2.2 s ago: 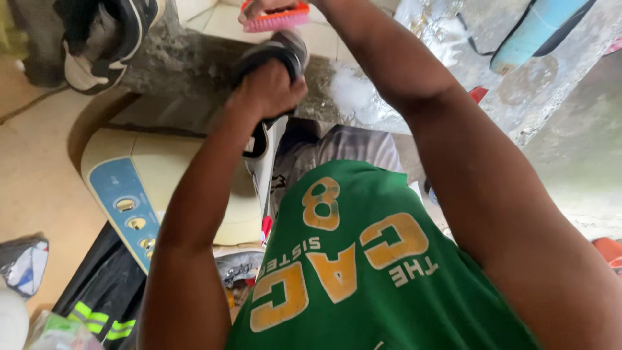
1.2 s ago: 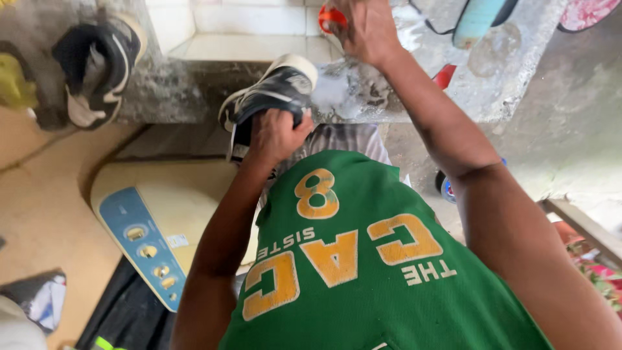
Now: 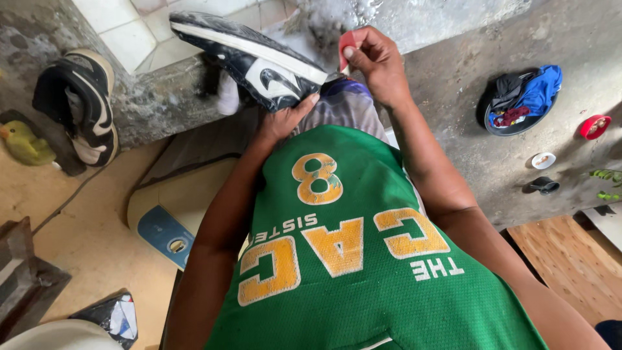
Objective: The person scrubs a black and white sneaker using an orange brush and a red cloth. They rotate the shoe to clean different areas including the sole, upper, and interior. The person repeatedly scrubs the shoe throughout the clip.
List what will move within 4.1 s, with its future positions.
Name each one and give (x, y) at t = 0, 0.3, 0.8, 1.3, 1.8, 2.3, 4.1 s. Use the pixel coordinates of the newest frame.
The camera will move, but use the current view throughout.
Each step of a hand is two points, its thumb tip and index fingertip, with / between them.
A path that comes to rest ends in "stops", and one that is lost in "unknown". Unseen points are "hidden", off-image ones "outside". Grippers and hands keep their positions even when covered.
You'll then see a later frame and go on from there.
black and white sneaker: (255, 60) (262, 55) (270, 39) (270, 36) (272, 36) (279, 33) (295, 43)
small red cloth: (347, 47) (327, 61) (325, 30) (304, 16) (274, 0) outside outside
left hand: (318, 99)/(313, 85) (325, 88)/(315, 75) (334, 65)/(324, 41) (323, 56)/(309, 39) (325, 59)/(319, 53) (327, 66)/(296, 39) (290, 8)/(291, 1)
right hand: (347, 47)/(346, 45) (328, 65)/(333, 63) (311, 26)/(320, 24) (304, 18)/(307, 19) (274, 2)/outside outside outside/(318, 1)

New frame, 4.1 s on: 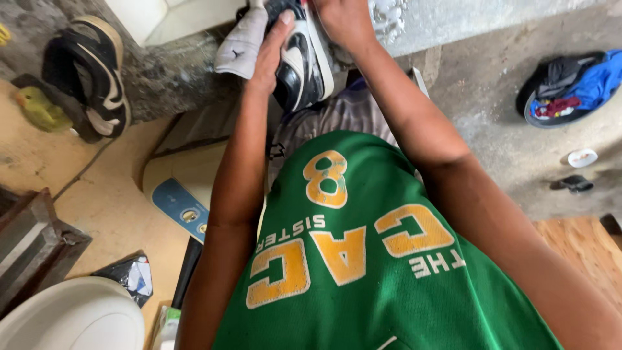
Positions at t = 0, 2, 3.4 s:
black and white sneaker: (292, 53) (292, 64) (289, 71)
small red cloth: (304, 3) hidden (317, 58)
left hand: (287, 19)/(290, 7) (276, 32)/(287, 22) (283, 57)/(282, 38)
right hand: outside/(319, 8) (318, 22)/(321, 37) (320, 41)/(319, 52)

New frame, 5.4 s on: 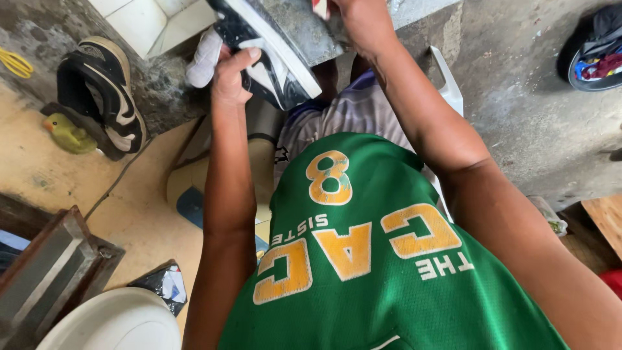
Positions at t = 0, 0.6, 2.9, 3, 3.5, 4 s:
black and white sneaker: (267, 51) (269, 66) (276, 68) (275, 65) (272, 60) (266, 68)
small red cloth: (319, 7) (286, 47) (284, 36) (297, 55) (301, 59) (310, 32)
left hand: (255, 52)/(252, 30) (264, 51)/(261, 37) (261, 43)/(265, 32) (260, 39)/(267, 31) (262, 38)/(264, 32) (266, 61)/(266, 53)
right hand: outside (289, 53)/(293, 51) (298, 37)/(301, 45) (292, 55)/(299, 54) (292, 51)/(302, 53) (316, 16)/(315, 28)

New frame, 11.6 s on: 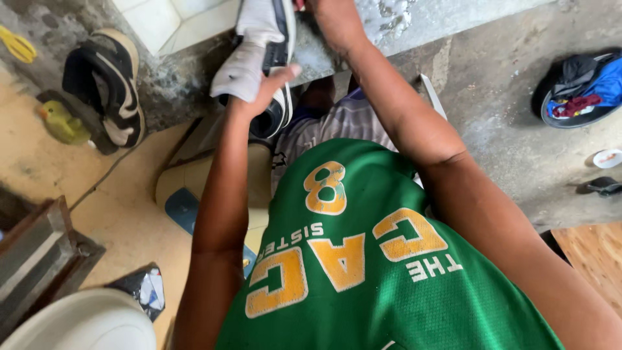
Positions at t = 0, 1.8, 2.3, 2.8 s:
black and white sneaker: (264, 53) (261, 41) (263, 43) (266, 44)
left hand: (293, 67)/(277, 44) (299, 52)/(272, 25) (300, 54)/(271, 25) (301, 56)/(280, 29)

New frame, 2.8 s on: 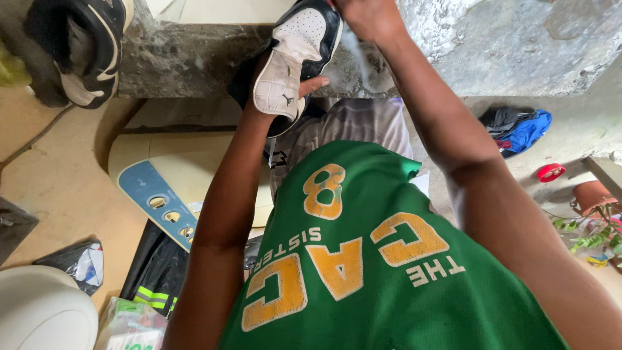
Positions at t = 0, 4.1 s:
black and white sneaker: (294, 58) (310, 75)
left hand: (325, 82)/(310, 47) (327, 106)/(325, 79)

